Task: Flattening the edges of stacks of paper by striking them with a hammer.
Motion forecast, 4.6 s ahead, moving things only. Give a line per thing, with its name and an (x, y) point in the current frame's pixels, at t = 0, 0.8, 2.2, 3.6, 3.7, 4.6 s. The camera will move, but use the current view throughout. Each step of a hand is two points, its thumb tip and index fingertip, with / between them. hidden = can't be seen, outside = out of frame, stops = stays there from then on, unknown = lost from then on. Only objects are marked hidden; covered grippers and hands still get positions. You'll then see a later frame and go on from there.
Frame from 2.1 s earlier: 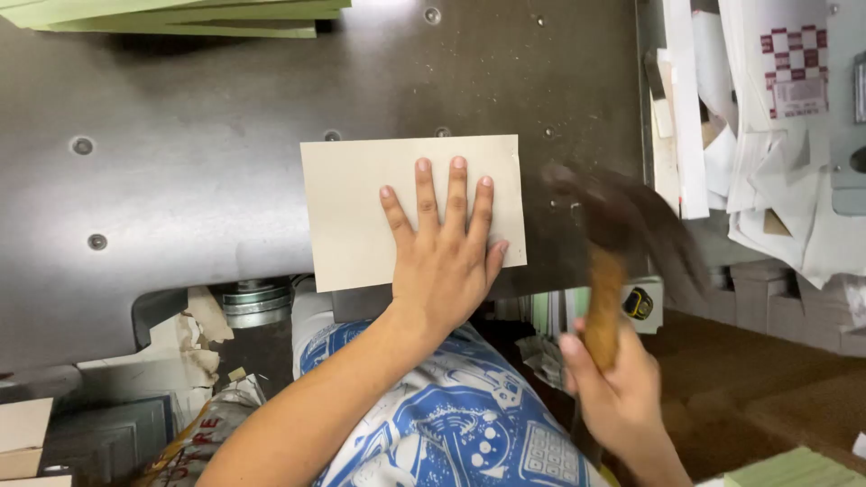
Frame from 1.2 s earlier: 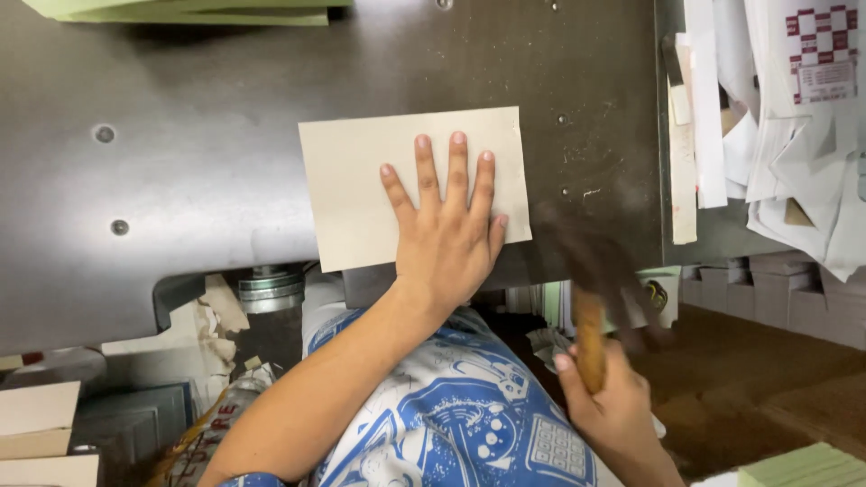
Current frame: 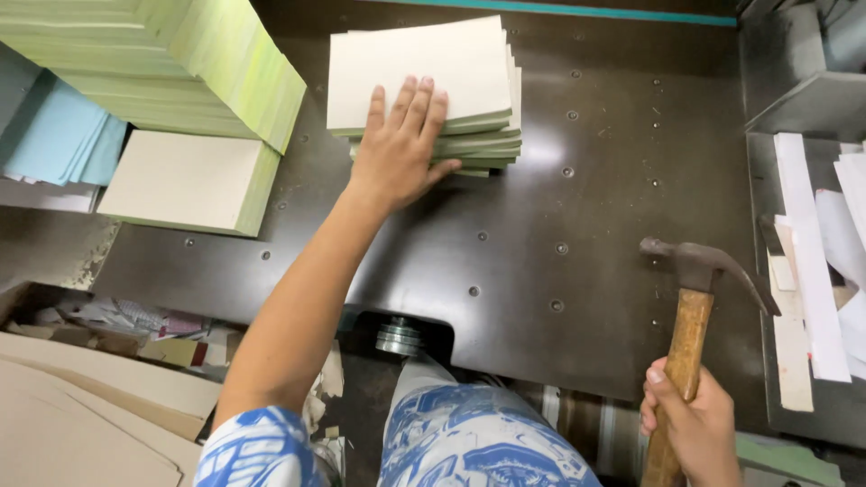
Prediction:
claw hammer with wooden handle: (687, 345) (680, 350) (668, 341) (668, 384) (705, 419) (666, 399)
cream paper pad with green edges: (183, 180) (177, 189) (517, 285) (512, 284) (517, 284) (494, 304)
left hand: (448, 137)/(439, 81) (235, 219)/(227, 225) (582, 326)/(583, 285) (577, 317)/(567, 277) (575, 318)/(568, 278) (533, 364)/(546, 307)
right hand: (651, 372)/(651, 374) (643, 386)/(647, 380) (637, 356)/(642, 365) (647, 422)/(649, 416) (673, 445)/(670, 434) (645, 432)/(647, 427)

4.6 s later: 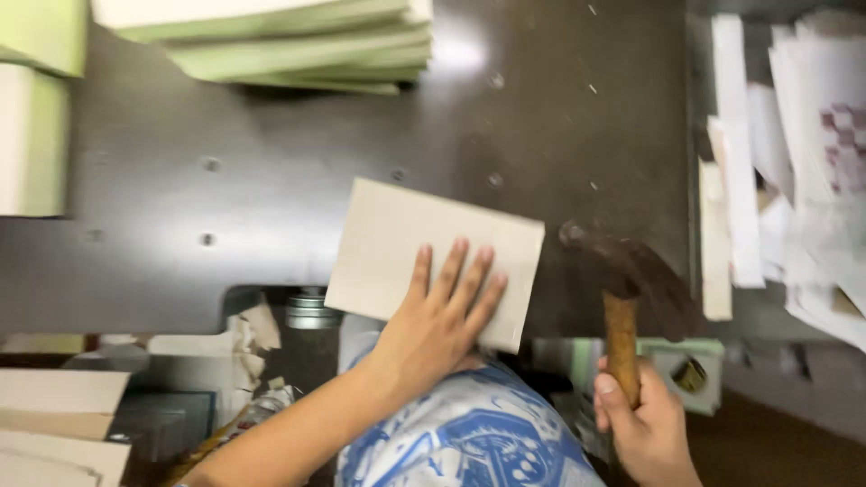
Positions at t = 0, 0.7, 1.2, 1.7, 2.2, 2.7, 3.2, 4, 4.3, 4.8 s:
claw hammer with wooden handle: (621, 341) (644, 289) (637, 285) (645, 277) (637, 296) (634, 294) (627, 292) (638, 346) (646, 348) (619, 377)
cream paper pad with green edges: (436, 264) outside (199, 16) (199, 16) (199, 16) hidden hidden hidden hidden hidden
cream paper pad with green edges: (19, 138) (19, 138) outside (163, 227) (472, 250) (473, 238) (470, 240) (472, 234) (466, 231) (467, 229)
left hand: (486, 337)/(496, 270) (327, 26)/outside (24, 216)/(28, 256) (252, 282)/(224, 279) (544, 286)/(533, 238) (544, 282)/(537, 232) (544, 279)/(534, 229) (544, 275)/(536, 224) (537, 266)/(531, 217) (534, 267)/(525, 215)
right hand: (601, 378)/(602, 369) (612, 312)/(612, 302) (607, 309)/(609, 299) (612, 305)/(616, 296) (618, 317)/(613, 313) (607, 315)/(607, 323) (610, 313)/(617, 333) (614, 379)/(610, 375) (632, 387)/(621, 382) (616, 409)/(610, 405)

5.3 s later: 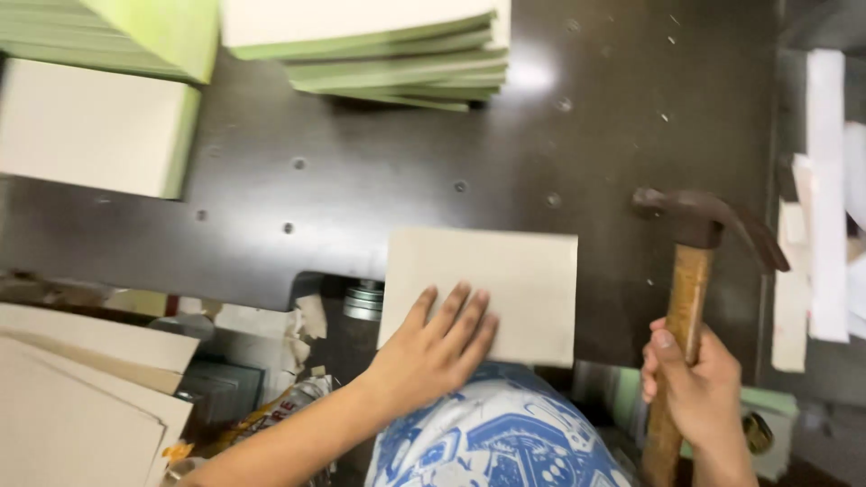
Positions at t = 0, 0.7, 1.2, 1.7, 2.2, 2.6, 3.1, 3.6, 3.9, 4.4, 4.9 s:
claw hammer with wooden handle: (685, 318) (676, 301) (675, 313) (690, 330) (667, 329) (662, 326) (706, 391) (666, 364) (672, 356) (695, 386) (649, 368)
cream paper pad with green edges: (479, 295) outside (331, 19) (331, 19) hidden hidden hidden hidden hidden hidden hidden
cream paper pad with green edges: (92, 124) (92, 124) (28, 126) (504, 280) (512, 266) (510, 261) (516, 252) (512, 255) (509, 248) (511, 229) (507, 229)
left hand: (474, 359)/(488, 303) (348, 93)/(309, 21) (104, 178)/(85, 170) (567, 332)/(568, 289) (575, 307)/(573, 257) (576, 305)/(572, 253) (579, 306)/(573, 251) (580, 306)/(575, 251) (580, 294)/(575, 239) (580, 274)/(572, 220) (581, 286)/(562, 228)
right hand: (661, 334)/(654, 334) (649, 332)/(646, 331) (645, 337)/(642, 335) (662, 337)/(659, 344) (649, 347)/(650, 367) (647, 342)/(648, 362) (673, 414)/(663, 405) (651, 393)/(644, 399) (660, 393)/(648, 395) (672, 418)/(662, 419) (643, 398)/(644, 404)

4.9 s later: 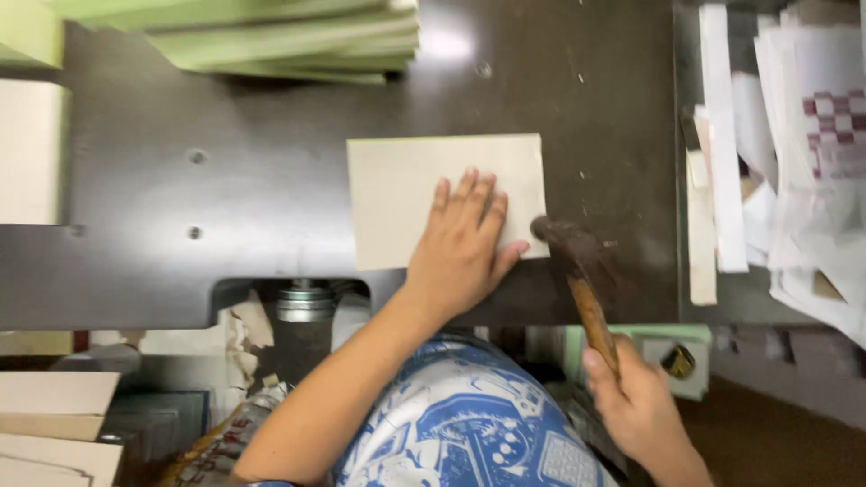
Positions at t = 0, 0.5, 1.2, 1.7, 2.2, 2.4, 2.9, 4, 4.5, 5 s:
claw hammer with wooden handle: (595, 325) (615, 270) (621, 250) (598, 254) (629, 285) (641, 295) (633, 304) (634, 337) (614, 330) (620, 342)
cream paper pad with green edges: (448, 200) (324, 294) outside outside outside outside hidden hidden hidden hidden
cream paper pad with green edges: (30, 152) (30, 152) (30, 152) outside (355, 264) (446, 257) (478, 260) (472, 252) (472, 245) (454, 205)
left hand: (526, 251)/(503, 194) (308, 341)/(313, 306) (256, 21)/outside (77, 204)/(71, 201) (365, 253)/(327, 193) (472, 249)/(443, 185) (505, 250)/(488, 188) (503, 238)/(482, 176) (502, 233)/(481, 172) (491, 196)/(467, 137)
right hand: (592, 353)/(593, 359) (594, 290)/(590, 299) (594, 283)/(590, 284) (581, 289)/(575, 285) (609, 301)/(603, 302) (625, 323)/(612, 317) (613, 327)/(605, 335) (616, 371)/(606, 367) (609, 355)/(601, 356) (618, 373)/(607, 371)

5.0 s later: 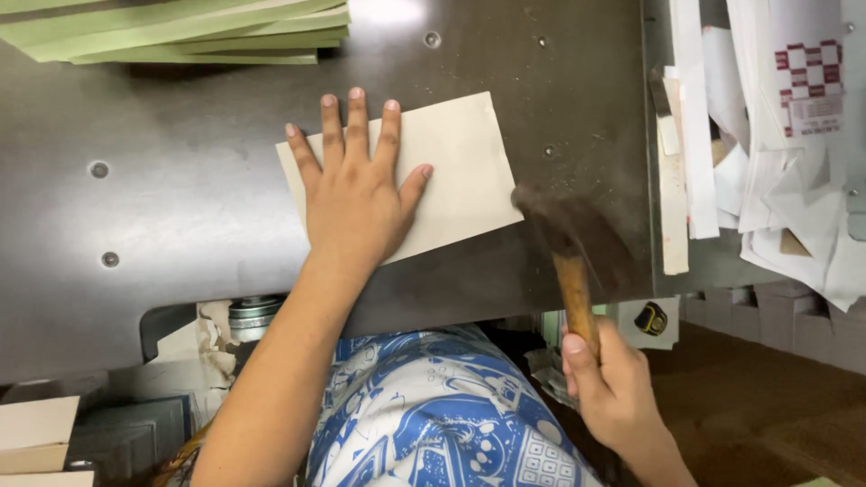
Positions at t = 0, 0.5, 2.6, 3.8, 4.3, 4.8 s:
claw hammer with wooden handle: (579, 311) (586, 287) (602, 184) (609, 156) (593, 125) (593, 125)
pile of green-edged paper pads: (183, 30) (183, 30) (183, 30) outside outside outside
cream paper pad with green edges: (401, 183) (396, 180) outside outside outside outside
left hand: (428, 172)/(393, 108) (420, 178)/(376, 108) unknown
right hand: (578, 345)/(569, 342) (577, 324)/(567, 324) (579, 208)/(578, 209) (598, 125)/(607, 142) outside outside

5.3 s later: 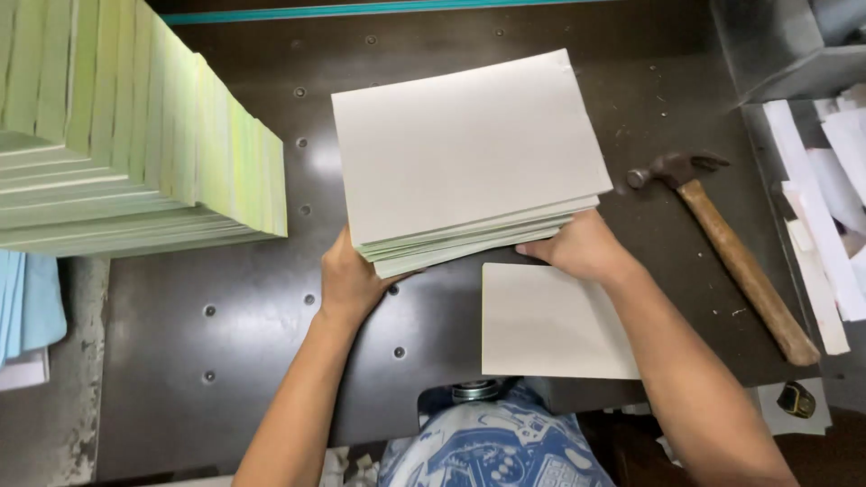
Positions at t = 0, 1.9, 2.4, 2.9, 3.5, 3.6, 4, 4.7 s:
claw hammer with wooden handle: (733, 254) (682, 274) (704, 271) (706, 288) (722, 280) (703, 290) (705, 296) (724, 289)
pile of green-edged paper pads: (468, 162) hidden hidden (687, 228) stops
cream paper pad with green edges: (562, 322) (562, 322) (582, 312) (603, 302) (591, 300) (586, 312) (589, 310) (598, 300)
right hand: (520, 261)/(521, 233) (687, 318)/(696, 293) (715, 317)/(714, 285) (716, 332)/(721, 296) (719, 315)/(714, 288) (713, 315)/(709, 290) (711, 320)/(709, 293) (724, 310)/(721, 296)

